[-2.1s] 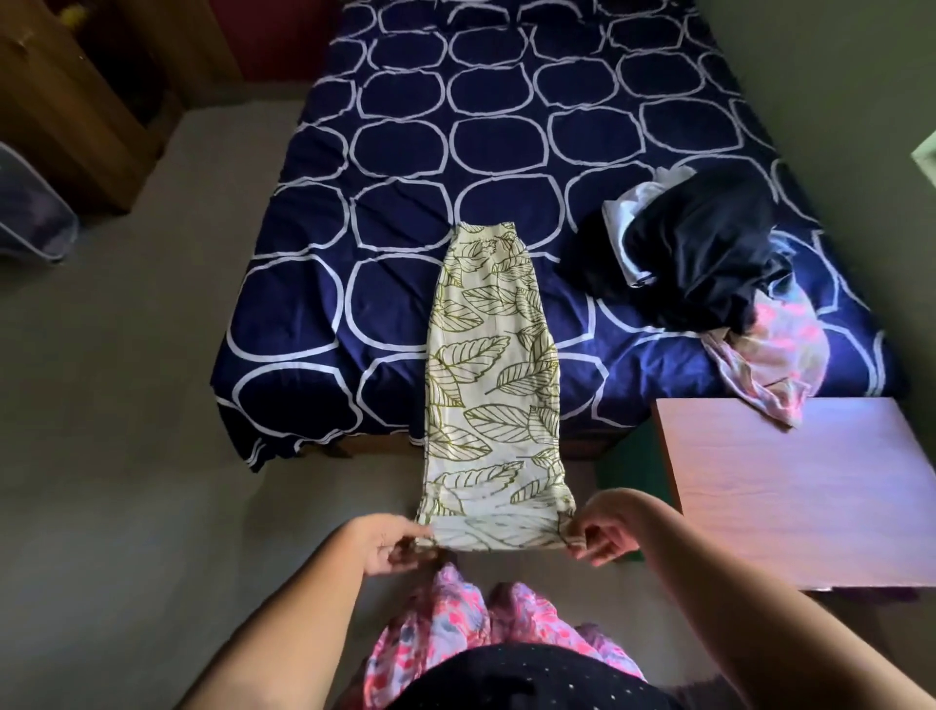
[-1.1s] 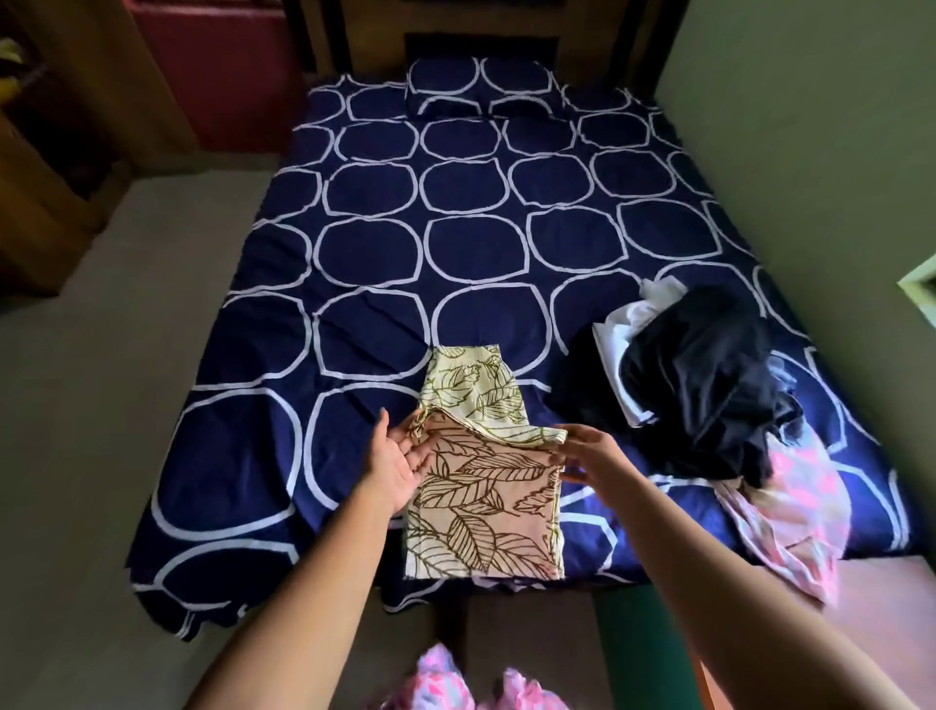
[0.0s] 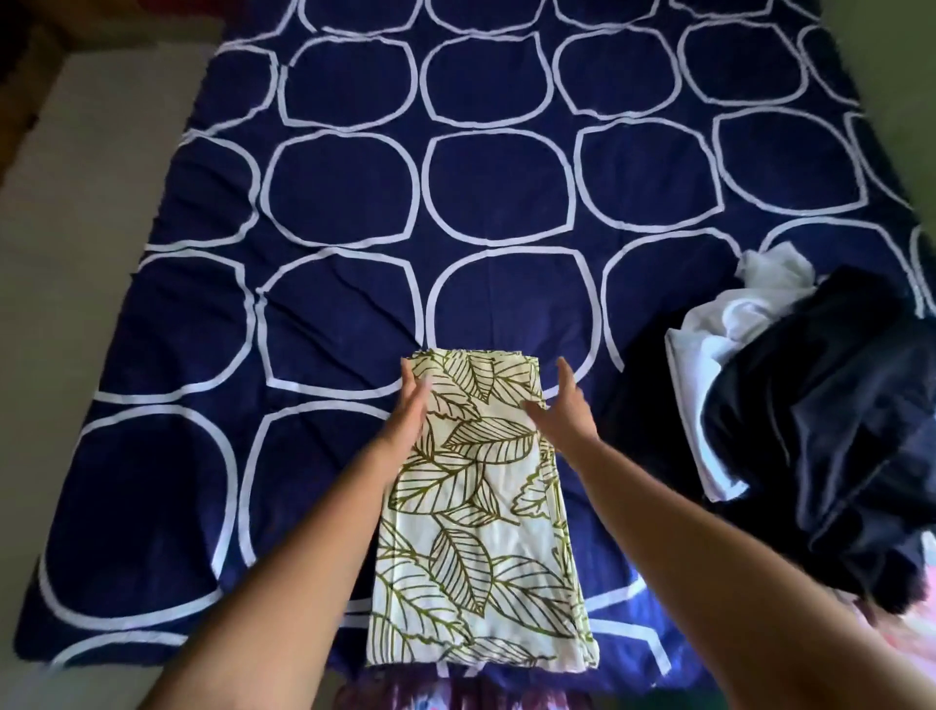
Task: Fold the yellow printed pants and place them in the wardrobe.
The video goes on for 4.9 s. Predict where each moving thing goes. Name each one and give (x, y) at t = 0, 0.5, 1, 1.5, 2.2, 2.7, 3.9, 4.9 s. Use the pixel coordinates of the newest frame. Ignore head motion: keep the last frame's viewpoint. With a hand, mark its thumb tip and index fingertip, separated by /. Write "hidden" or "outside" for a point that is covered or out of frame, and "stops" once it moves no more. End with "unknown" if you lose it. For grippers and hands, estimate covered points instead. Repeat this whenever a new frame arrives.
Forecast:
yellow leaf-print pants: (478, 505) (474, 499) (472, 499) (473, 533) (486, 607) (483, 548) (483, 533) (495, 541)
left hand: (439, 379)/(418, 362) (409, 574)/(406, 517) (407, 627)/(383, 629) (396, 670)/(385, 672) (393, 676)/(380, 653) (386, 484)/(401, 493) (414, 472)/(403, 469) (408, 527)/(402, 481)
right hand: (522, 412)/(554, 372) (559, 550)/(583, 513) (551, 628)/(569, 649) (585, 680)/(588, 669) (629, 660)/(623, 678) (592, 492)/(588, 501) (534, 482)/(546, 429) (498, 510)/(503, 469)

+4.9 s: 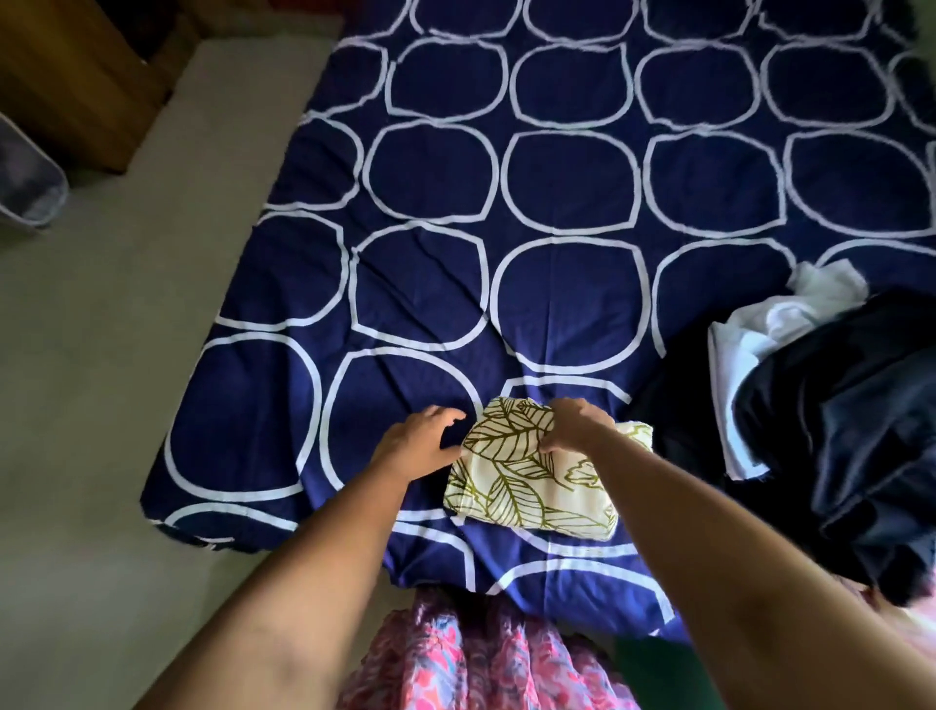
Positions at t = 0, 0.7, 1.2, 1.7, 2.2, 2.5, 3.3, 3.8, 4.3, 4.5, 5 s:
yellow leaf-print pants: (532, 476) (623, 375) (386, 378) outside outside outside outside outside outside outside outside
left hand: (463, 448)/(461, 413) (442, 380)/(445, 328) (146, 493)/(142, 424) outside outside outside outside outside outside outside outside
right hand: (539, 450)/(547, 419) (611, 331)/(596, 268) (373, 337)/(335, 290) outside outside outside outside outside outside outside outside

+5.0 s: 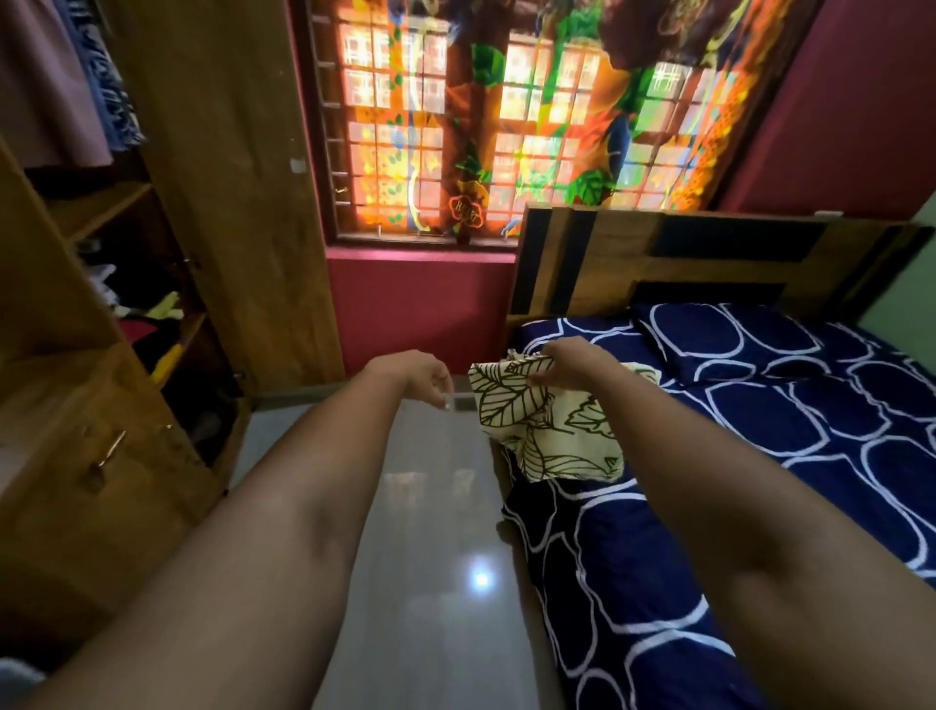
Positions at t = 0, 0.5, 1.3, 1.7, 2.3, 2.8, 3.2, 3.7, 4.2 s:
yellow leaf-print pants: (556, 420) (545, 329) (476, 228) (404, 192) (272, 189) (220, 195) (142, 170) (92, 179) (57, 202)
left hand: (448, 406)/(450, 392) (485, 299)/(486, 293) (424, 213)/(423, 210) (340, 196)/(336, 195) (230, 193)/(218, 193) (193, 207)/(173, 209) (112, 167)/(95, 159) (57, 163)/(21, 170) outside
right hand: (526, 382)/(543, 369) (529, 291)/(541, 285) (464, 197)/(468, 190) (378, 174)/(380, 168) (245, 169)/(239, 166) (189, 167)/(177, 165) (100, 145)/(81, 143) (60, 143)/(43, 146) (29, 147)/(14, 160)

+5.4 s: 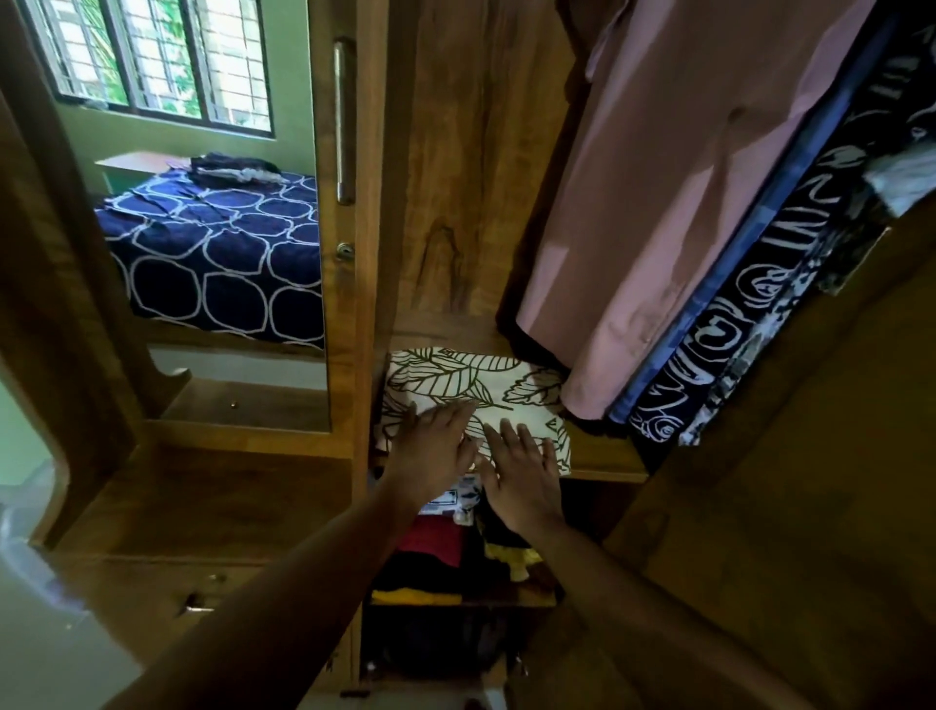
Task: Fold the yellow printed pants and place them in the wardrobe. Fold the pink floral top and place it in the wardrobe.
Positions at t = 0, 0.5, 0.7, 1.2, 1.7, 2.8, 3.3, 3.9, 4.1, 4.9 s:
yellow leaf-print pants: (475, 401) (469, 388) (467, 379) (463, 367) (458, 349) (464, 344) (464, 344) (464, 344) (464, 344) hidden
left hand: (474, 439)/(468, 410) (470, 426)/(467, 398) (470, 422)/(464, 386) (468, 411)/(444, 382) (461, 392)/(443, 361) (457, 407)/(456, 378) (458, 444)/(445, 405) (374, 695)/(377, 652) outside unknown
right hand: (481, 453)/(490, 421) (485, 445)/(483, 412) (489, 427)/(493, 399) (484, 418)/(485, 391) (478, 393)/(481, 371) (494, 441)/(499, 413) (521, 485)/(512, 427) (534, 678)/(515, 615) outside unknown

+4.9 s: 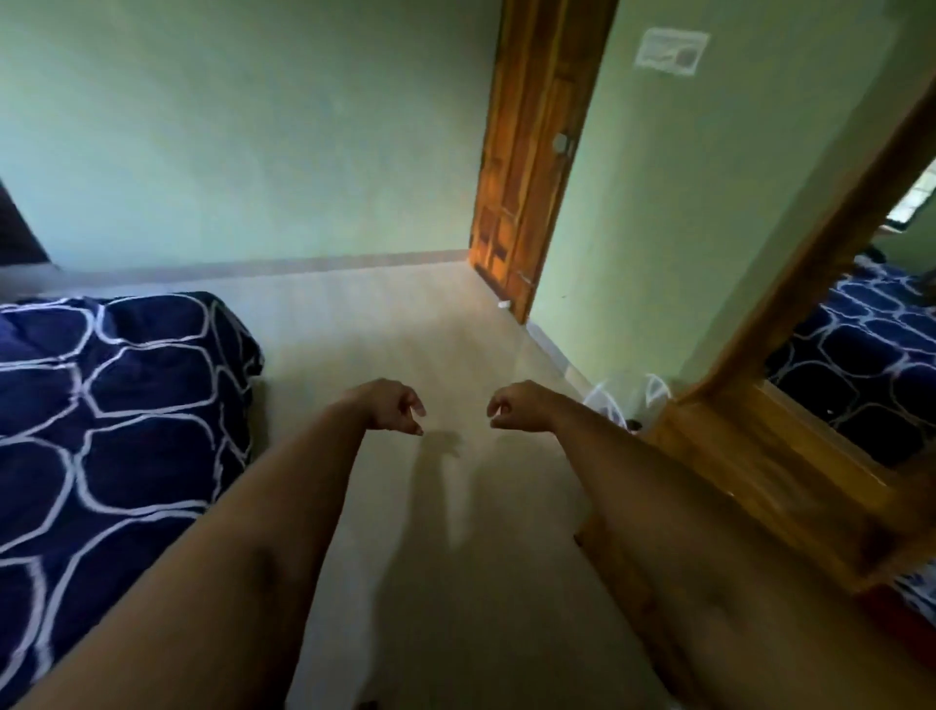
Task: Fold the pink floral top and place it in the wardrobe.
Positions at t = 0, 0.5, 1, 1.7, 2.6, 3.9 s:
left hand: (411, 429)/(412, 412) (287, 358)/(291, 345) (290, 293)/(289, 287) (274, 214)/(274, 210) (222, 162)/(219, 161) outside
right hand: (486, 420)/(486, 413) (353, 344)/(354, 336) (337, 284)/(337, 278) (310, 207)/(307, 205) (250, 155)/(245, 154) (7, 151)/outside

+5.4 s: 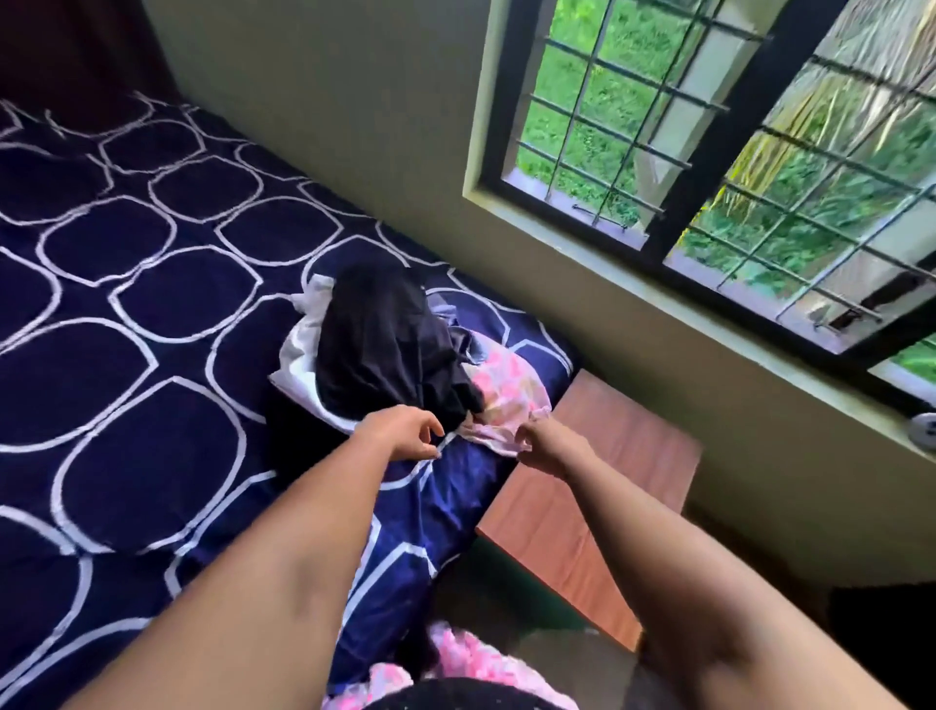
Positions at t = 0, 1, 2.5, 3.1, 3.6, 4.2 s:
pink floral top: (505, 395) (505, 395) (551, 280) (426, 403) outside outside
left hand: (441, 456)/(444, 435) (483, 445)/(482, 429) outside (177, 126)/(210, 116) unknown
right hand: (526, 452)/(522, 444) (539, 446)/(537, 441) (751, 34)/(746, 33) (634, 217)/(636, 185) unknown

